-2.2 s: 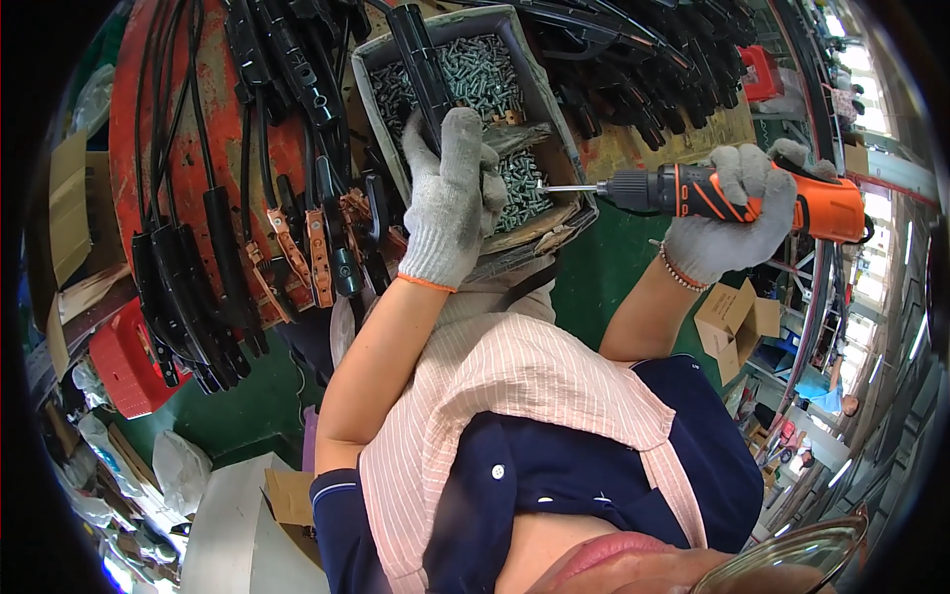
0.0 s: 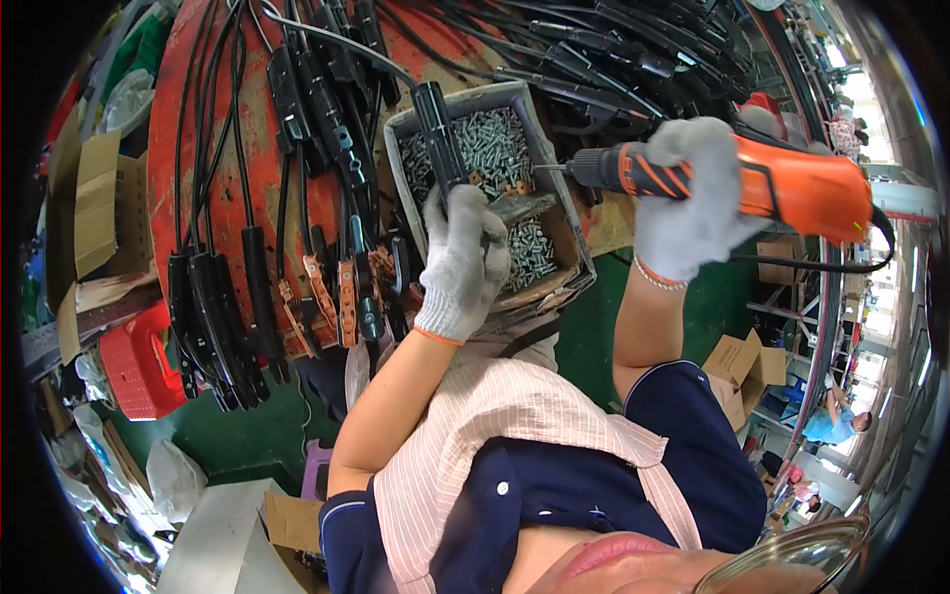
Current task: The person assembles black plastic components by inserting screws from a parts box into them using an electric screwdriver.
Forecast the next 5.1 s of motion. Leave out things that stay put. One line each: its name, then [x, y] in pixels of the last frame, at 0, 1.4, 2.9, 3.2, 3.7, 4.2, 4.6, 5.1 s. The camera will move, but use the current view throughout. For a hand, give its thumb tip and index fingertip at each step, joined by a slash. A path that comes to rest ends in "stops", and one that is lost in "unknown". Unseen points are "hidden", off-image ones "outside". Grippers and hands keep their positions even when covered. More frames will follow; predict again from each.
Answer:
orange electric screwdriver: [727, 181] [627, 161] [621, 162] [623, 172] [576, 161] [417, 235] [476, 229] [442, 192]
black electrode holder with cable: [442, 148] [457, 153] [462, 154] [463, 156] [461, 158] [454, 154] [180, 317] [180, 317]
left hand: [468, 188]/[481, 201] [529, 220]/[462, 181] [534, 216]/[477, 188] [534, 215]/[478, 186] [531, 214]/[475, 187] [520, 211]/[464, 180] [282, 343]/[226, 296] [313, 305]/[307, 283]
right hand: [696, 138]/[764, 131] [718, 114]/[717, 111] [701, 172]/[732, 95] [716, 166]/[739, 93] [668, 130]/[695, 72] [627, 105]/[669, 60] [610, 56]/[615, 16] [528, 121]/[551, 77]

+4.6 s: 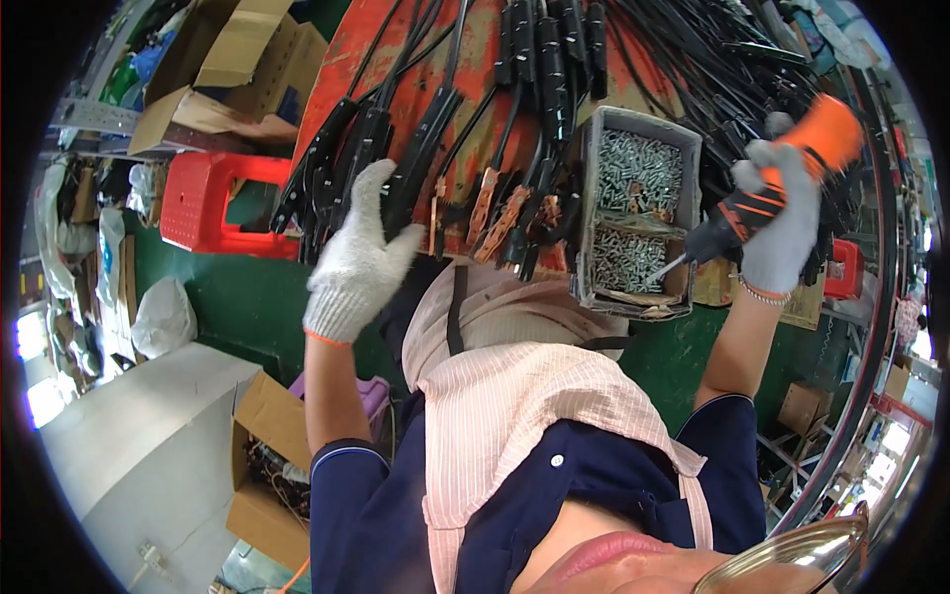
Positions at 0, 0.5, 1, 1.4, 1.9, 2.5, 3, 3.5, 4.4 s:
orange electric screwdriver: [772, 181] [669, 174] [707, 170] [707, 170] [707, 170] [707, 170] [707, 170] [704, 209] [765, 301]
black electrode holder with cable: [438, 215] [452, 196] [471, 171] [533, 78] [481, 123] [512, 118] [620, 150] [627, 160] [627, 175]
left hand: [414, 230]/[387, 160] [447, 219]/[452, 198] [485, 186]/[459, 186] [570, 150]/[536, 143] [433, 143]/[421, 112] [478, 77]/[460, 41] [642, 211]/[625, 167] [651, 207]/[625, 188] [656, 214]/[631, 190]
right hand: [779, 150]/[788, 125] [691, 169]/[720, 145] [701, 172]/[730, 148] [550, 3]/[516, 26] [485, 39]/[473, 47] [515, 1]/[503, 19] [667, 74]/[740, 32] [702, 181]/[722, 167] [779, 286]/[793, 257]

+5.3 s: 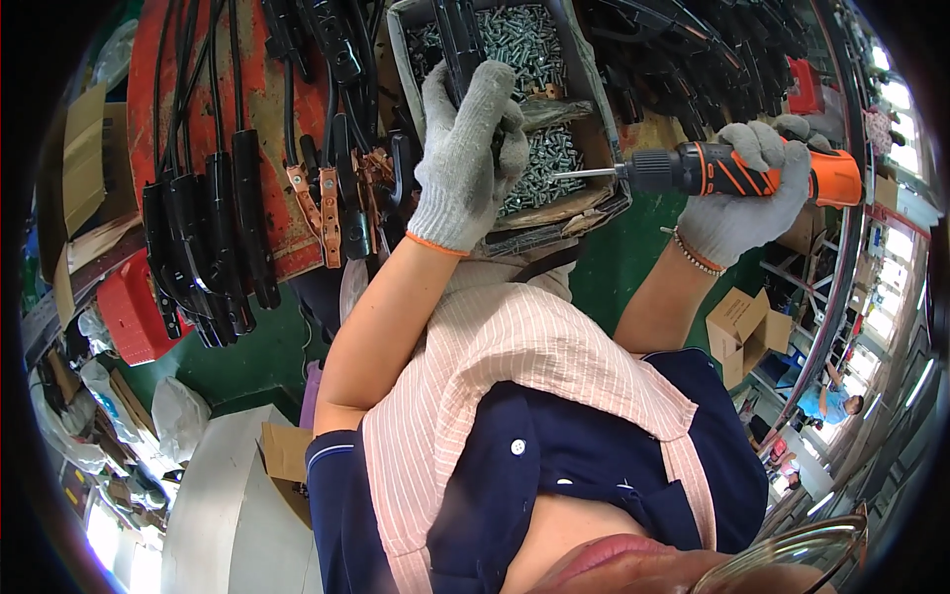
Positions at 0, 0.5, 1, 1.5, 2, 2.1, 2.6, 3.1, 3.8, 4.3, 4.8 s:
orange electric screwdriver: [739, 171] [708, 124] [719, 136] [753, 171] [748, 182] [761, 138] [731, 41] [752, 54] [746, 89] [755, 101] [766, 120]
left hand: [502, 75]/[488, 81] [436, 66]/[517, 124] [545, 104]/[469, 66] [446, 69]/[510, 108] [421, 66]/[513, 119] [437, 70]/[512, 118] [527, 107]/[476, 79] [535, 107]/[480, 79] [542, 106]/[472, 73] [544, 112]/[473, 72] [535, 106]/[484, 75]
right hand: [804, 160]/[804, 133] [780, 104]/[767, 84] [791, 119]/[786, 97] [797, 150]/[836, 79] [736, 151]/[811, 66] [777, 110]/[831, 45] [744, 22]/[741, 1] [789, 40]/[790, 24] [797, 64]/[817, 51] [809, 85]/[823, 60] [826, 115]/[839, 73]

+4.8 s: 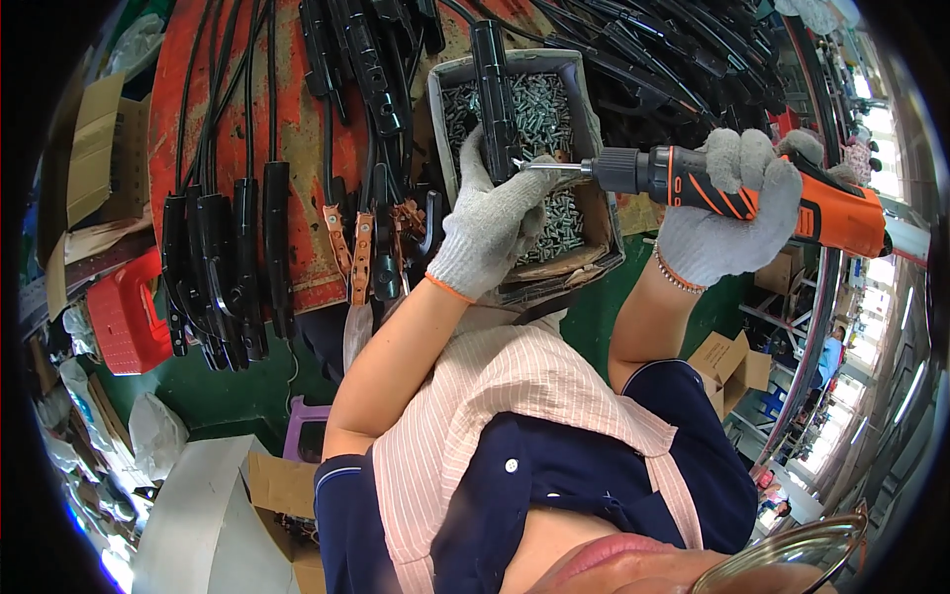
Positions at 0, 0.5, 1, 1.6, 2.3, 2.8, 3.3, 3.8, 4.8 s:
orange electric screwdriver: [742, 190] [745, 191] [744, 173] [740, 146] [728, 103] [561, 101] [545, 92] [548, 88] [556, 80]
black electrode holder with cable: [496, 104] [497, 105] [499, 105] [500, 110] [480, 109] [169, 261] hidden hidden hidden
black electrode holder with cable: [337, 239] [337, 239] [337, 239] [337, 239] [337, 239] [337, 239] hidden hidden [292, 129]
left hand: [548, 172]/[500, 137] [550, 171]/[501, 137] [555, 171]/[503, 137] [557, 179]/[502, 144] [535, 175]/[500, 148] [223, 321]/[173, 279] [347, 228]/[346, 200] [323, 237]/[310, 235] [309, 210]/[295, 201]
right hand: [791, 183]/[807, 143] [792, 176]/[817, 122] [775, 141]/[805, 109] [769, 122]/[769, 64] [734, 75]/[759, 42] [545, 93]/[577, 28] [540, 93]/[570, 52] [489, 74]/[523, 5] [271, 32]/[271, 57]

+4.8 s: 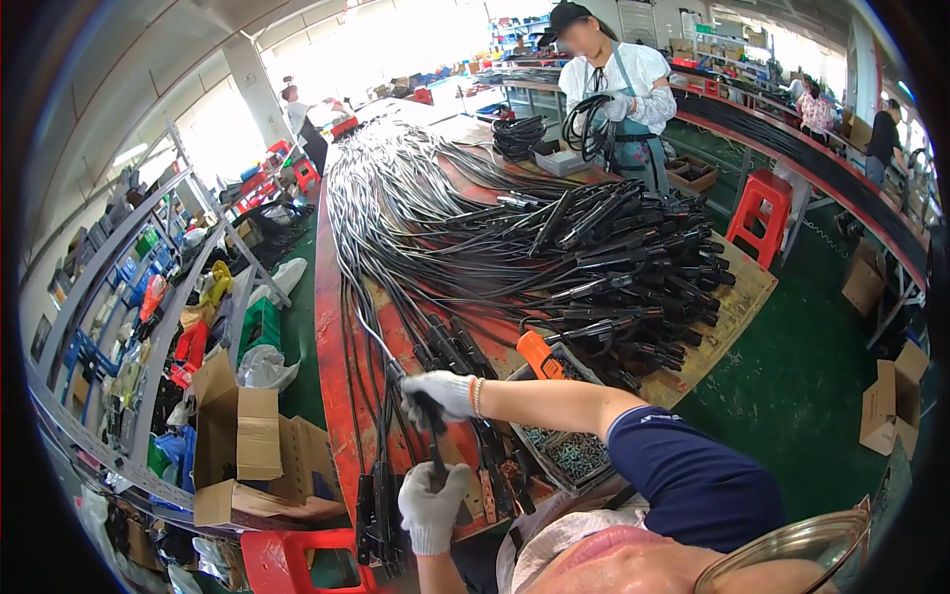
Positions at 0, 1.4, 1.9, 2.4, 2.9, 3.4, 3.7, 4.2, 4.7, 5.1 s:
orange electric screwdriver: [549, 368] [549, 368] [549, 368] [549, 368] [552, 374] [554, 378] [557, 367] [685, 347] [701, 365] [690, 367]
black electrode holder with cable: [433, 438] [439, 409] [434, 423] [451, 403] [516, 399] [517, 395] [518, 391] [520, 395] [526, 402] [527, 399]
left hand: [453, 472]/[444, 470] [422, 433]/[404, 415] [411, 420]/[391, 404] [437, 425]/[429, 408] [548, 419]/[523, 402] [563, 419]/[546, 417] [565, 415]/[537, 408] [571, 420]/[536, 407] [567, 415]/[552, 416] [566, 414]/[553, 416]
right hand: [403, 387]/[408, 402] [407, 344]/[407, 352] [399, 361]/[405, 373] [405, 363]/[413, 379] [479, 362]/[490, 313] [556, 397]/[565, 355] [552, 390]/[561, 353] [693, 341]/[691, 278] [681, 358]/[701, 325] [669, 368]/[684, 333]

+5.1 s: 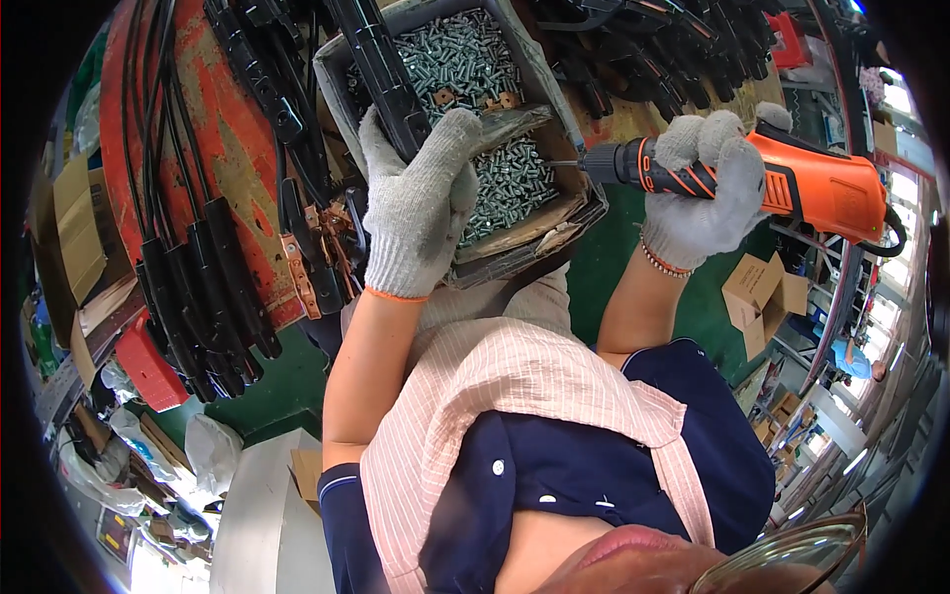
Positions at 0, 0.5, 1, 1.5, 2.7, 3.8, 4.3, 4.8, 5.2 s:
orange electric screwdriver: [739, 177] [741, 186] [726, 180] [762, 192] [720, 140] [713, 149] [717, 203] [711, 167] [738, 91]
left hand: [466, 119]/[437, 112] [468, 117]/[435, 106] [465, 117]/[444, 111] [410, 103]/[430, 111] [350, 117]/[467, 136] [342, 118]/[449, 129] [357, 116]/[454, 119] [361, 119]/[462, 128] [358, 117]/[459, 134]
right hand: [710, 151]/[764, 124] [745, 170]/[771, 110] [712, 160]/[739, 92] [818, 194]/[827, 133] [791, 122]/[794, 67] [786, 136]/[783, 75] [774, 181]/[810, 92] [800, 208]/[762, 17] [731, 55]/[782, 16]

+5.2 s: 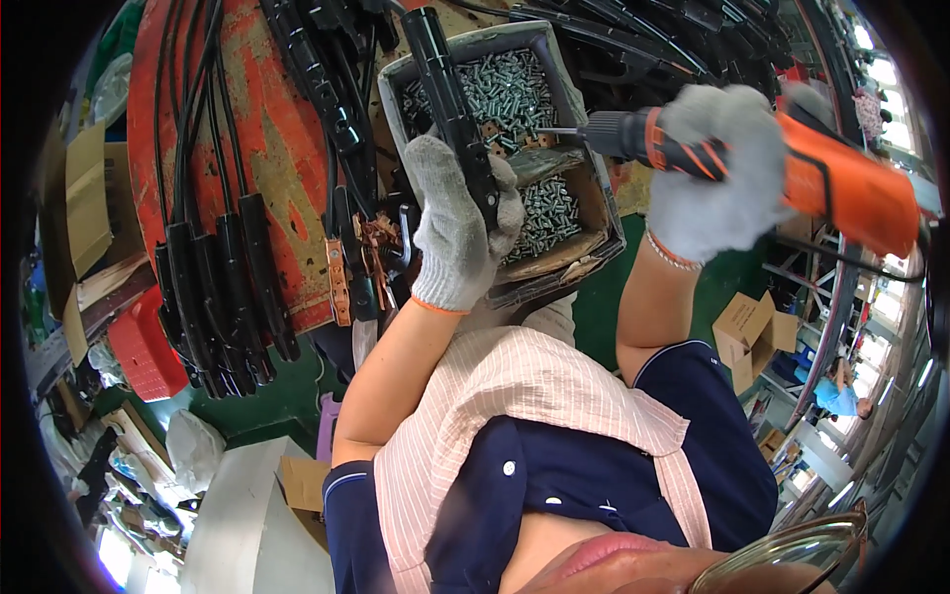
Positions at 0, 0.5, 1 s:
orange electric screwdriver: [750, 160] [718, 138] [750, 146]
left hand: [421, 139]/[503, 167] [408, 142]/[482, 163] [414, 142]/[487, 161]
right hand: [748, 131]/[792, 96] [690, 105]/[720, 74] [781, 123]/[795, 103]

